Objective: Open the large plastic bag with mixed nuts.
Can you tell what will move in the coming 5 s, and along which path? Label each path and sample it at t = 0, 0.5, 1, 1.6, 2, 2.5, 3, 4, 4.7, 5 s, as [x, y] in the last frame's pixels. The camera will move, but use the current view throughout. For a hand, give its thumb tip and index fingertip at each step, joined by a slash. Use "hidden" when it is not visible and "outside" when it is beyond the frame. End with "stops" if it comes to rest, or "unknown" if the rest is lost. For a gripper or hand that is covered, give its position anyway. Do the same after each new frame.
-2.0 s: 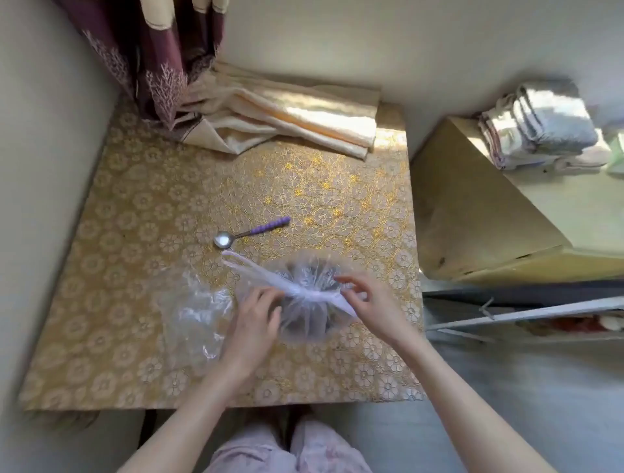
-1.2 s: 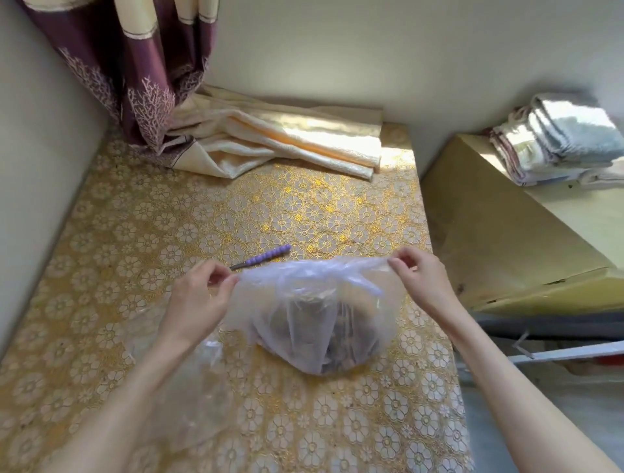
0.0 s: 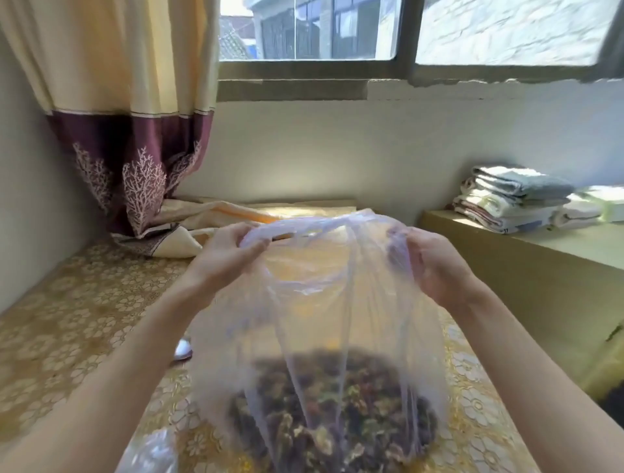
large translucent plastic bag of mixed nuts: [324, 356] [316, 391] [305, 406] [331, 420] [324, 403] [322, 402] [318, 415] [326, 410] [322, 434] [319, 428]
left hand: [266, 236]/[269, 243] [207, 265]/[220, 251] [117, 328]/[137, 298] [298, 361]/[288, 317] [264, 365]/[242, 317] [178, 335]/[182, 336] [183, 372]/[199, 365] [243, 339]/[249, 359] [251, 390]/[260, 365] [237, 472]/[256, 415]
right hand: [391, 229]/[379, 232] [276, 266]/[275, 276] [380, 304]/[411, 251] [375, 375]/[415, 408] [430, 337]/[429, 344] [439, 323]/[406, 330] [451, 355]/[430, 355] [396, 345]/[389, 352] [382, 376]/[375, 363] [409, 427]/[433, 445]

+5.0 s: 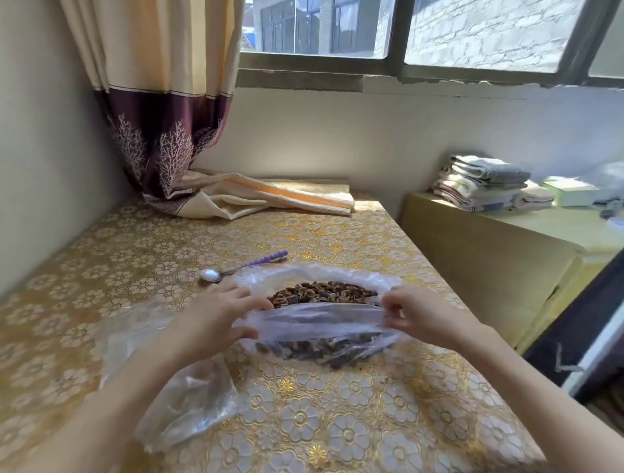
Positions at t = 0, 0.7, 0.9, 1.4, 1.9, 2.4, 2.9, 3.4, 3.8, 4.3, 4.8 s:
left hand: [264, 334]/[275, 303] [255, 293]/[235, 285] [263, 291]/[240, 294] [231, 279]/[243, 281] [232, 256]/[234, 248] [300, 266]/[293, 278] [300, 269]/[299, 279] [295, 261]/[299, 257] [266, 353]/[271, 340] [276, 355]/[271, 349] [282, 337]/[274, 339]
right hand: [380, 316]/[394, 320] [381, 286]/[392, 285] [373, 294]/[387, 303] [385, 279]/[383, 288] [375, 267]/[381, 267] [347, 268]/[358, 277] [336, 276]/[332, 273] [345, 266]/[348, 266] [348, 346]/[355, 341] [355, 357]/[358, 346] [355, 326]/[361, 328]

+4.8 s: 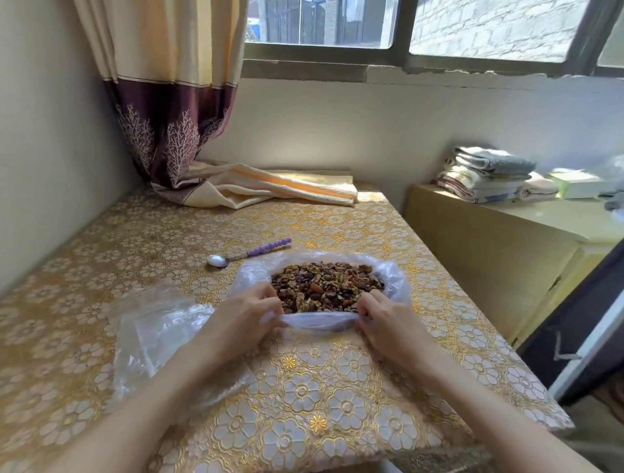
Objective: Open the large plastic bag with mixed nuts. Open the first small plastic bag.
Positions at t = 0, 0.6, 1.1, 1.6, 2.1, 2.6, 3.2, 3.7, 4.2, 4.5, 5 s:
small clear zip bag: [180, 346] [180, 346] [185, 359] [221, 226] [257, 254] [256, 261] [256, 259] [258, 261] [262, 261] [261, 262] [255, 274]
left hand: [285, 318]/[278, 320] [241, 293]/[246, 272] [190, 333]/[187, 311] [205, 226]/[206, 222] [291, 285]/[289, 274] [284, 281]/[281, 283] [279, 281]/[286, 283] [268, 275]/[271, 276] [291, 286]/[287, 290] [289, 284]/[283, 292] [300, 327]/[293, 254]
right hand: [356, 309]/[361, 311] [342, 303]/[344, 293] [221, 346]/[212, 319] [270, 269]/[259, 267] [286, 271]/[270, 270] [283, 280]/[273, 278] [281, 282]/[282, 292] [302, 276]/[303, 284] [299, 269]/[291, 266] [301, 267]/[305, 286] [283, 278]/[282, 276]

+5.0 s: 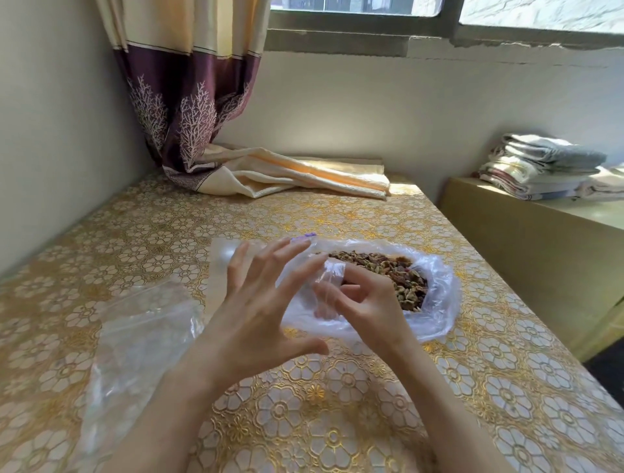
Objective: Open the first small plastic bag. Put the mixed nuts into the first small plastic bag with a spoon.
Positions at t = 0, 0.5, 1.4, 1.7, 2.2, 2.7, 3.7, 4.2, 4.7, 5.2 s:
small clear zip bag: [278, 281] [291, 298] [208, 253] [223, 256] [254, 269] [266, 267] [289, 277] [288, 276] [270, 270] [247, 247]
metal spoon with purple handle: [275, 246] [275, 246] [272, 249] [276, 227] [399, 230] [427, 243] [400, 244] [343, 251] [381, 227] [406, 244]
left hand: [332, 350]/[326, 255] [315, 331]/[316, 263] [240, 244]/[200, 213] [252, 255]/[216, 218] [289, 274]/[254, 224] [294, 279]/[260, 226] [322, 286]/[291, 237] [322, 288]/[295, 250] [301, 263]/[274, 231] [276, 243]/[252, 205]
right hand: [312, 286]/[311, 283] [302, 288]/[305, 280] [304, 240]/[304, 238] [308, 209]/[306, 212] [440, 218]/[428, 219] [460, 223]/[444, 229] [455, 226]/[432, 232] [395, 225]/[371, 229] [448, 214]/[422, 216] [441, 218]/[426, 228]

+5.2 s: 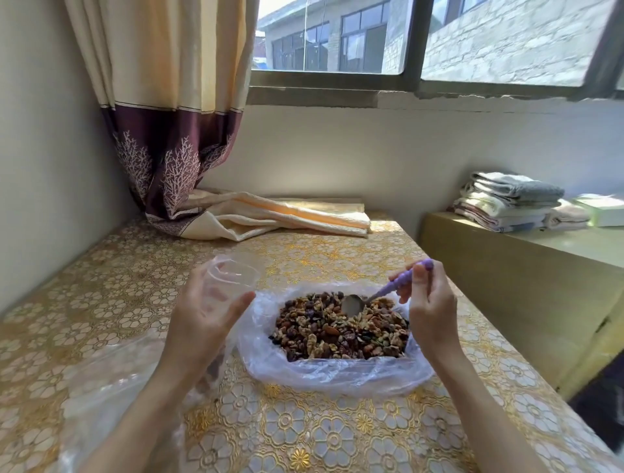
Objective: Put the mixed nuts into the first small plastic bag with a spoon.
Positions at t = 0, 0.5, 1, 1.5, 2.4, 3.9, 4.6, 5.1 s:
small clear zip bag: [226, 302] [251, 322] [257, 321] [238, 314] [239, 315] [248, 318] [237, 315] [238, 315]
metal spoon with purple handle: [384, 290] [385, 297] [343, 270] [275, 282] [383, 277] [290, 286] [388, 278] [377, 292]
left hand: [255, 297]/[232, 258] [278, 325]/[258, 282] [282, 328]/[254, 285] [267, 315]/[245, 284] [266, 319]/[241, 282] [275, 323]/[256, 292] [262, 312]/[243, 288] [261, 314]/[243, 287]
right hand: [416, 263]/[402, 273] [430, 275]/[409, 282] [395, 244]/[372, 257] [317, 247]/[299, 252] [417, 254]/[401, 261] [336, 255]/[316, 259] [429, 247]/[413, 252] [412, 259]/[396, 273]

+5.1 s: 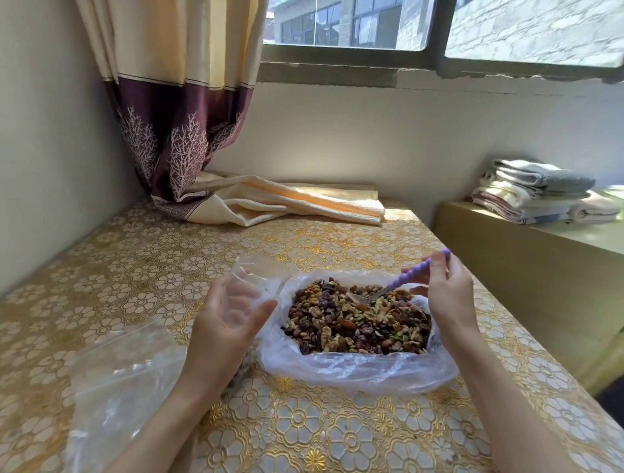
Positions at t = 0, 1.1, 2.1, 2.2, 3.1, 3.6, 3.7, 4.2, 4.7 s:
small clear zip bag: [249, 304] [274, 312] [247, 304] [248, 304] [260, 306] [256, 305] [256, 305] [249, 306] [250, 305]
metal spoon with purple handle: [397, 283] [337, 278] [396, 275] [390, 280] [368, 263] [310, 275] [324, 266] [403, 270] [371, 283]
left hand: [274, 304]/[254, 274] [302, 326]/[274, 280] [276, 303]/[252, 269] [278, 304]/[253, 270] [290, 315]/[265, 276] [287, 314]/[261, 274] [287, 313]/[258, 271] [277, 304]/[253, 276] [279, 303]/[255, 269]
right hand: [437, 248]/[419, 263] [389, 242]/[369, 257] [428, 246]/[419, 255] [425, 250]/[413, 262] [425, 241]/[396, 256] [363, 248]/[344, 259] [380, 240]/[357, 252] [447, 244]/[431, 255] [411, 265]/[394, 275]

